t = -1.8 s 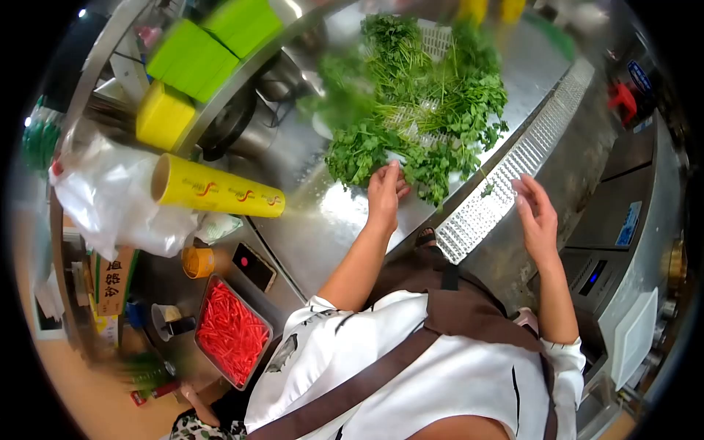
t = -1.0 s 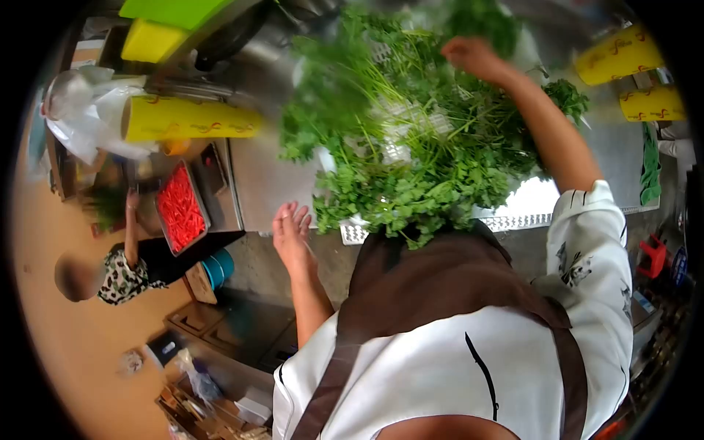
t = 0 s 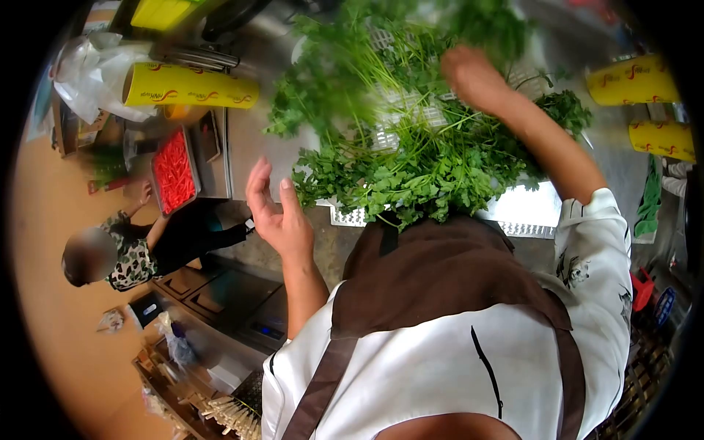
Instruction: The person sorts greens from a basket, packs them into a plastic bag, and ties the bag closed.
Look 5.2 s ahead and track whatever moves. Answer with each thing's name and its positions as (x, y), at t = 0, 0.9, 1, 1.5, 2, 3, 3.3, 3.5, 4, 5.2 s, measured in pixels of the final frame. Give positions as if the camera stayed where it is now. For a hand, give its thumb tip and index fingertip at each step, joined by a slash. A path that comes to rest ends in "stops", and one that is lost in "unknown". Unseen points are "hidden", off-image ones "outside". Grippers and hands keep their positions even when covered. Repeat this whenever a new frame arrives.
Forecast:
bunch of cilantro: (347, 66) (347, 66) (347, 66) (347, 66) (329, 71) (323, 75) (325, 73) (318, 70) (342, 65) (360, 61)
left hand: (283, 181)/(267, 166) (269, 193)/(259, 179) (275, 193)/(264, 179) (307, 189)/(286, 171) (311, 189)/(287, 170) (332, 192)/(309, 165) (331, 193)/(306, 167) (324, 190)/(297, 172) (304, 192)/(292, 183) (130, 100)/(123, 95)
right hand: (450, 78)/(447, 71) (515, 64)/(506, 52) (600, 94)/(594, 77) (506, 120)/(508, 94) (359, 83)/(377, 42) (332, 103)/(339, 86) (352, 105)/(355, 90) (348, 97)/(348, 71) (370, 82)/(385, 62) (370, 101)/(374, 86)

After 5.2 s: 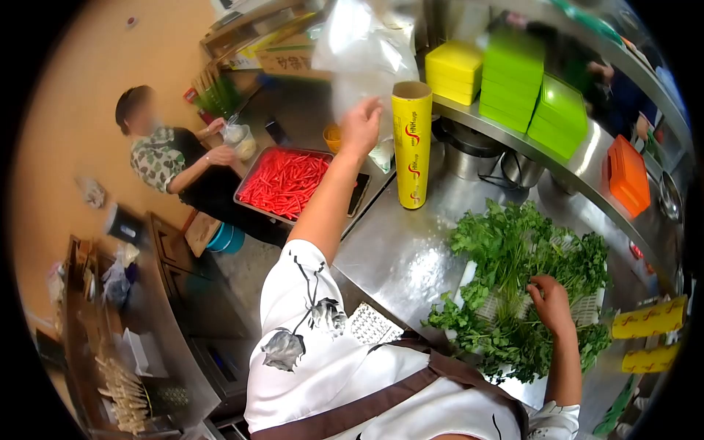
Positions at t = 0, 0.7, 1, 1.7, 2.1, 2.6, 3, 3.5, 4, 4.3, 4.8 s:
yellow cling film roll: (412, 143) (412, 143) (412, 143) (412, 143) (493, 190) (467, 184) (450, 193) (424, 148) stops
clear plastic bag: hidden hidden hidden hidden hidden hidden hidden hidden hidden (350, 76) (377, 117)
left hand: (384, 112)/(377, 97) (384, 102)/(359, 81) (375, 77)/(361, 70) (380, 90)/(373, 87) (459, 211)/(468, 171) (465, 196)/(478, 165) (455, 205)/(458, 177) (439, 174)/(407, 145) (381, 142)/(363, 123) (340, 113)/(338, 108) (386, 168)/(368, 143)
right hand: (531, 288)/(535, 280) (536, 323)/(540, 314) (523, 338)/(527, 332) (579, 347)/(579, 339) (574, 316)/(574, 308) (561, 323)/(559, 318) (559, 327)/(558, 321) (539, 309)/(537, 306) (538, 320)/(538, 315) (530, 331)/(533, 325) (527, 342)/(529, 336)

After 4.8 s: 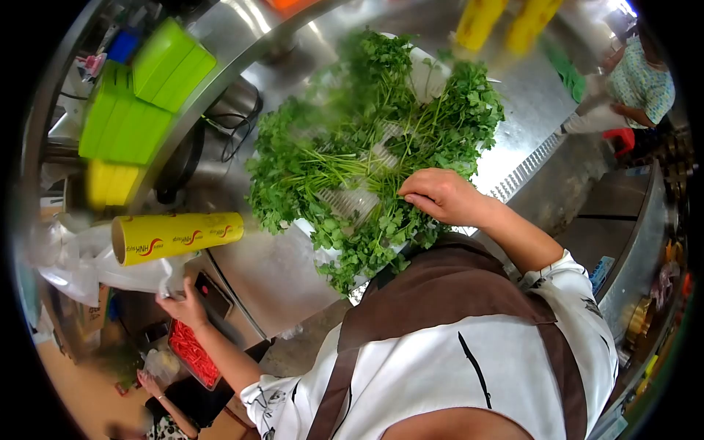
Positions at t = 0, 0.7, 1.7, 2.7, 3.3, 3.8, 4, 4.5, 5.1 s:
clear plastic bag: (137, 273) (209, 317) (308, 341) (337, 325) (318, 299) (282, 324) (268, 325) (280, 272) (280, 272)
bunch of cilantro: (308, 148) (308, 148) (308, 148) (308, 148) (308, 148) (308, 148) (319, 134) (334, 124) (315, 142)
left hand: (184, 277)/(160, 286) (251, 324)/(233, 330) (238, 385)/(241, 355) (329, 329)/(316, 324) (305, 329)/(300, 329) (234, 387)/(230, 379) (241, 382)/(238, 378) (339, 235)/(316, 235) (343, 229)/(326, 227)
right hand: (411, 199)/(406, 193) (429, 206)/(422, 201) (327, 183)/(303, 179) (318, 329)/(327, 321) (326, 305)/(332, 298) (350, 207)/(337, 191) (381, 85)/(399, 75) (365, 88)/(388, 70) (342, 131)/(339, 100)

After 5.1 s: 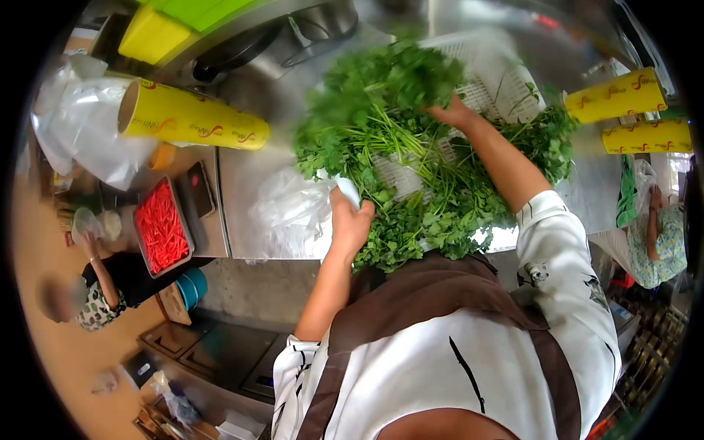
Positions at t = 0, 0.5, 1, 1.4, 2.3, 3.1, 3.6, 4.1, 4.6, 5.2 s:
clear plastic bag: (292, 212) (292, 212) (292, 212) (292, 212) (256, 224) (244, 236) (197, 291) (285, 202) (263, 179) (625, 79)
bunch of cilantro: (380, 97) (355, 124) (340, 120) (403, 75) (480, 70) (475, 53) (323, 67) (409, 69) (453, 84) (339, 69)
left hand: (367, 202)/(350, 188) (366, 202)/(350, 186) (369, 201)/(351, 184) (369, 200)/(357, 185) (247, 228)/(227, 216) (214, 195)/(209, 176) (199, 228)/(182, 168) (245, 212)/(246, 206) (233, 119)/(248, 126) (257, 197)/(293, 145)
right hand: (419, 108)/(433, 77) (398, 151)/(379, 105) (369, 143)/(365, 97) (401, 108)/(397, 94) (480, 62)/(451, 66) (472, 88)/(422, 56) (289, 145)/(289, 114) (372, 85)/(372, 83) (352, 130)/(334, 102) (333, 18)/(303, 3)

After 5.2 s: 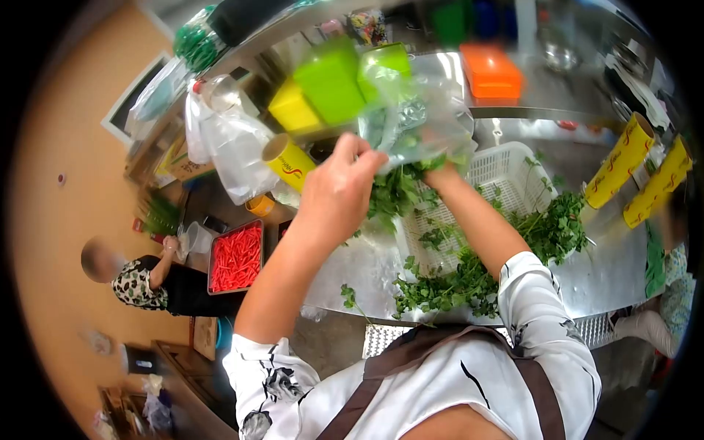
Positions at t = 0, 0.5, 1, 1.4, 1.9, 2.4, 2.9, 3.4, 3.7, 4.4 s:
clear plastic bag: (416, 119) (397, 155) (414, 192) (391, 202) (369, 228) (362, 260) stops
bunch of cilantro: (405, 165) (408, 191) (422, 191) (390, 200) (380, 224) (369, 258) (377, 254) (377, 256) (371, 254) (370, 253)
small cilantro sprig: (350, 298) (350, 298) (350, 298) (350, 298) (349, 294) (372, 312) hidden hidden hidden hidden
left hand: (365, 171)/(379, 156) (338, 184)/(326, 173) (367, 202)/(372, 206) (327, 212)/(328, 211) (361, 304)/(347, 304) (375, 305)/(374, 309) (358, 241)/(356, 247) (359, 244)/(354, 252) (363, 256)/(355, 256) (369, 278)/(362, 264)
right hand: (400, 131)/(388, 122) (436, 173)/(431, 166) (433, 175)/(432, 167) (415, 207)/(421, 204) (380, 200)/(390, 191) (350, 245)/(355, 237) (374, 233)/(376, 234) (386, 248)/(386, 245) (374, 233)/(372, 233) (369, 225)/(371, 226)

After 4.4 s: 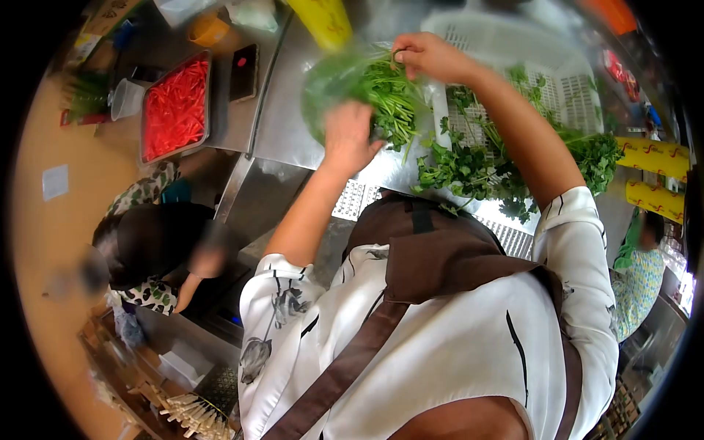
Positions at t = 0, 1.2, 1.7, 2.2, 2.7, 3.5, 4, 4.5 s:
bunch of cilantro: (376, 97) (363, 92) stops
bunch of cilantro: (489, 167) (522, 163) (511, 167) (495, 170) (498, 189) (445, 171) (396, 132) (429, 137)
left hand: (378, 133)/(373, 112) (481, 151)/(478, 127) (525, 151)/(491, 138) (529, 147)/(504, 140) (572, 165)/(542, 168) (508, 173)/(496, 156) (484, 139)/(494, 107) (485, 131)/(517, 110)
right hand: (398, 59)/(397, 61) (570, 123)/(573, 113) (552, 138)/(565, 142) (549, 153)/(553, 151) (544, 152)/(532, 156) (564, 166)/(575, 151) (537, 169)/(542, 155) (549, 154)/(584, 127)

